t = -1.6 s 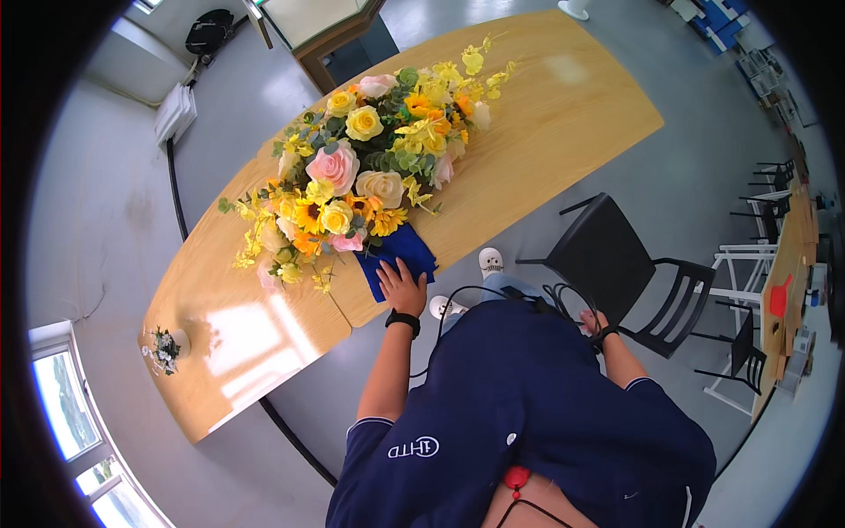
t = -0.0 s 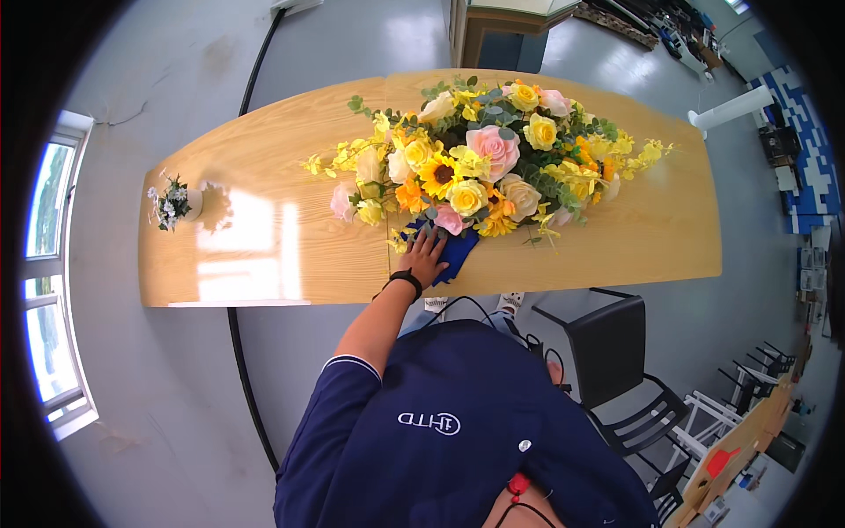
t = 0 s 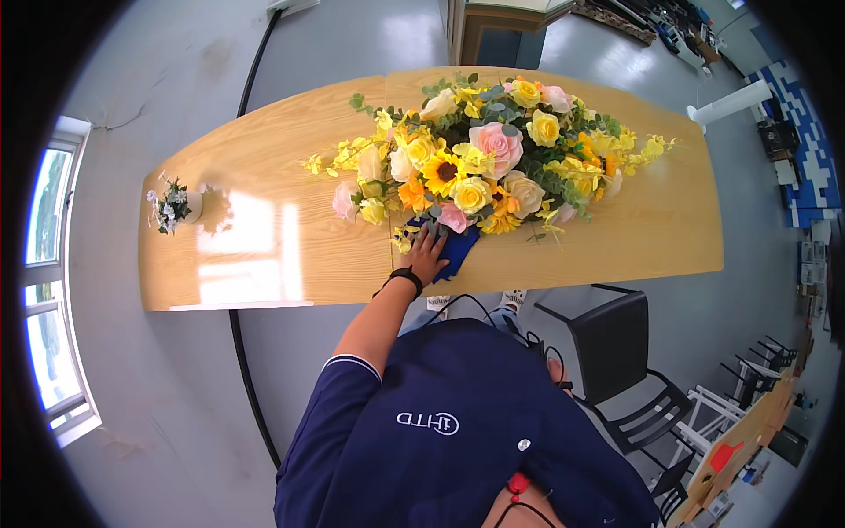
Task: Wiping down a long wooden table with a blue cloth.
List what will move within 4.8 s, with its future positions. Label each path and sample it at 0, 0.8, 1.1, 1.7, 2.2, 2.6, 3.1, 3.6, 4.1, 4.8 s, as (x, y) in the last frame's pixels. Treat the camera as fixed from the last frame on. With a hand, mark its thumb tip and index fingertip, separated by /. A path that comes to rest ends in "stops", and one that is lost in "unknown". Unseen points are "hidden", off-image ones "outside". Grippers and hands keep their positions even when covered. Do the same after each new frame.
blue cloth: (442, 247) (367, 233) (364, 238) (358, 249) (361, 227) (289, 243) (228, 260) (354, 261) (354, 266) (222, 265)
left hand: (447, 262)/(444, 234) (379, 248)/(363, 223) unknown
right hand: (551, 356)/(546, 356) (519, 408)/(515, 406) (480, 443)/(475, 442) (481, 453)/(478, 450) (459, 420)/(457, 418) (452, 374)/(451, 373) (456, 379)/(459, 378) (479, 411)/(478, 409) (486, 404)/(484, 403) (458, 373)/(457, 373)

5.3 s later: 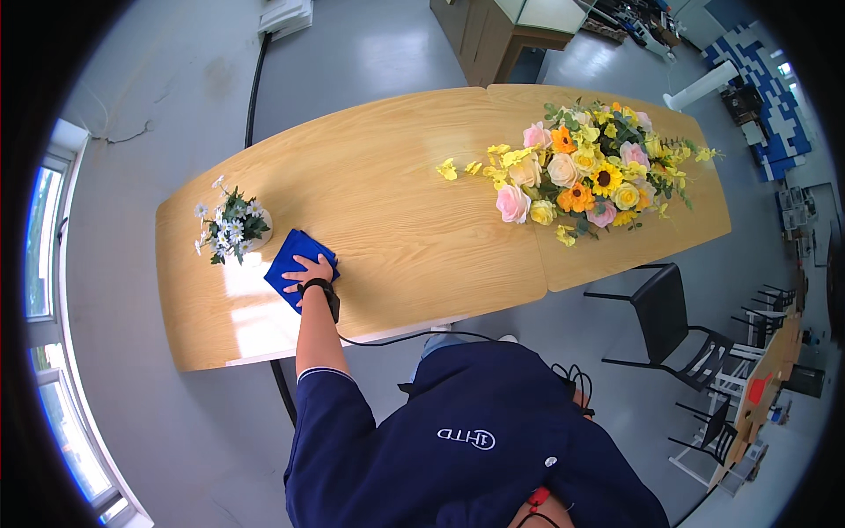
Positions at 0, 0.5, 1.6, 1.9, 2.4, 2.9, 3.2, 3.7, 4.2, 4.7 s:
blue cloth: hidden hidden (379, 247) (315, 283) (299, 291) (303, 292) (301, 296) (197, 344) (219, 294) (313, 289)
right hand: (575, 383)/(570, 385) (565, 419)/(559, 420) (568, 375)/(573, 369) (539, 399)/(539, 396) (485, 463)/(486, 459) (471, 475)/(471, 472) (475, 464)/(474, 463) (437, 420)/(440, 418) (422, 463)/(420, 462) (371, 463)/(374, 463)

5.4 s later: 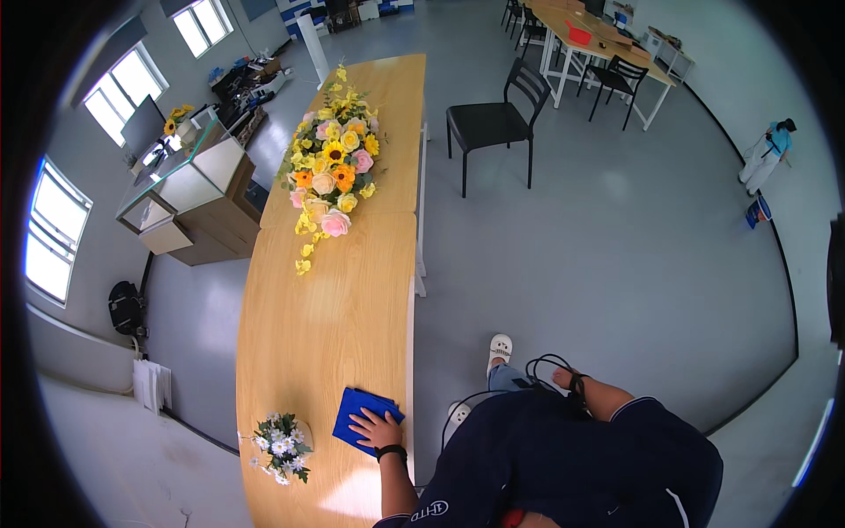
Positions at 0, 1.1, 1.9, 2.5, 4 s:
blue cloth: hidden (366, 354) (374, 280) (380, 231) (387, 209)
right hand: (550, 376)/(551, 376) (574, 355)/(578, 354) (560, 294)/(563, 295) (555, 292)/(557, 291) (560, 217)/(560, 223)

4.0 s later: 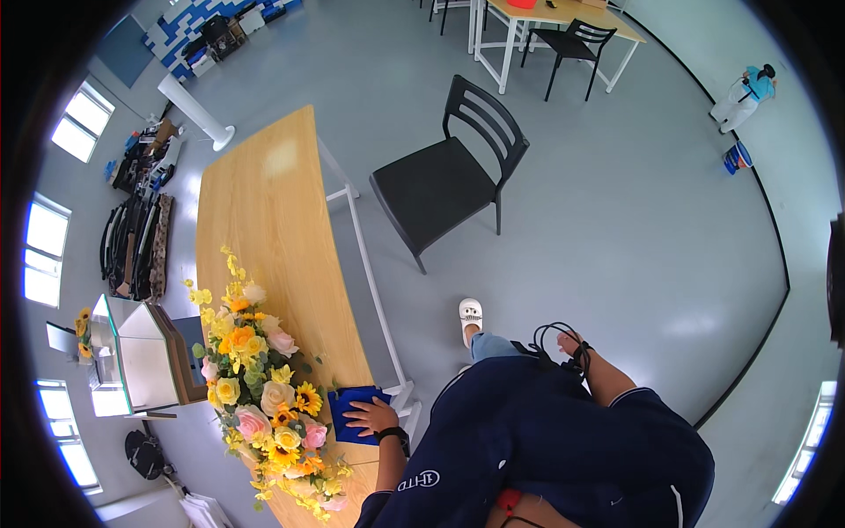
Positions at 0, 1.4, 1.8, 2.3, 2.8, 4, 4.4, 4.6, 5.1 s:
blue cloth: (359, 414) (333, 273) (338, 247) (484, 126) (589, 117) (555, 40) (530, 46) (510, 45) (433, 34)
left hand: (373, 399)/(349, 403) (348, 264)/(336, 261) (341, 244)/(336, 248) (468, 114)/(473, 113) (590, 107)/(586, 108) (544, 32)/(543, 35) (522, 39)/(518, 43) (500, 39)/(497, 42) (426, 31)/(422, 36)
right hand: (557, 337)/(557, 343) (544, 301)/(541, 308) (547, 303)/(545, 313) (586, 275)/(583, 281) (619, 299)/(613, 304) (633, 207)/(634, 210) (607, 109)/(605, 111) (573, 95)/(571, 97) (533, 80)/(533, 84)

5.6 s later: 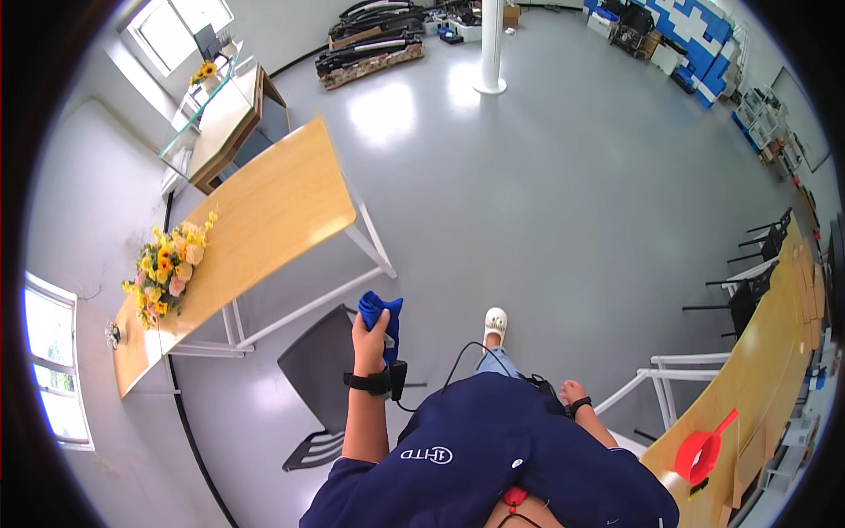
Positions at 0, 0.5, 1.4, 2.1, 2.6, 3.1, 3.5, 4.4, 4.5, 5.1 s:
blue cloth: (382, 321) (405, 226) (361, 144) (332, 95) (318, 98) (284, 100) (269, 125) (230, 119) (224, 119) (200, 159)
left hand: (387, 312)/(381, 305) (400, 217)/(394, 216) (351, 134)/(347, 137) (319, 101)/(318, 105) (303, 98)/(302, 102) (272, 102)/(273, 108) (262, 127)/(265, 130) (229, 118)/(230, 122) (222, 120)/(223, 124) (201, 161)/(200, 166)
right hand: (564, 383)/(561, 383) (573, 304)/(571, 305) (534, 217)/(534, 221) (479, 128)/(480, 132) (471, 125)/(471, 129) (412, 94)/(414, 97) (361, 92)/(364, 95) (237, 106)/(233, 113) (230, 110)/(223, 118) (202, 152)/(200, 156)

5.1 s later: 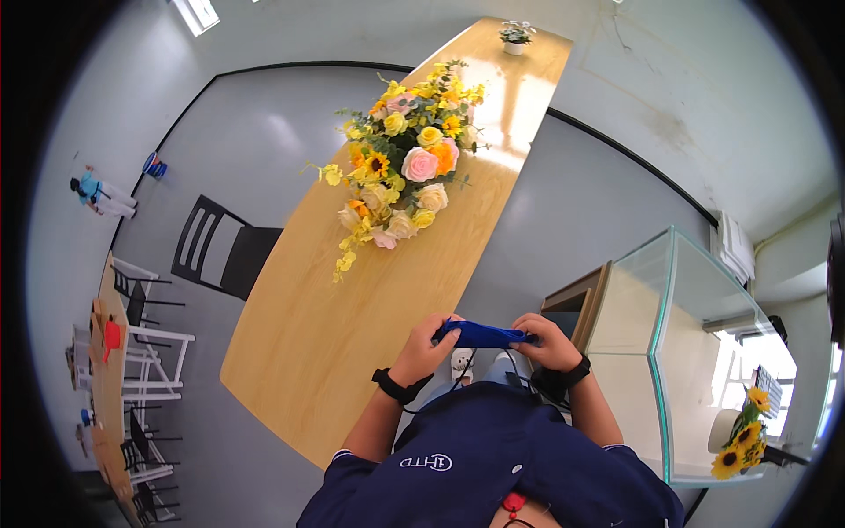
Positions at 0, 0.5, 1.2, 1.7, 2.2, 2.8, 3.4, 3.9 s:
blue cloth: (485, 335) (432, 344) (440, 327) (453, 310) (468, 294) (491, 267) (483, 245) (513, 168)
left hand: (456, 335)/(456, 326) (411, 367)/(405, 360) (425, 349)/(416, 347) (431, 331)/(425, 320) (470, 307)/(457, 288) (489, 279)/(483, 268) (480, 248)/(474, 243) (507, 171)/(506, 168)
right hand: (515, 346)/(516, 337) (454, 332)/(454, 320) (458, 317)/(463, 303) (467, 304)/(474, 288) (474, 290)/(484, 280) (492, 274)/(500, 266) (494, 245)/(494, 238) (520, 170)/(522, 167)

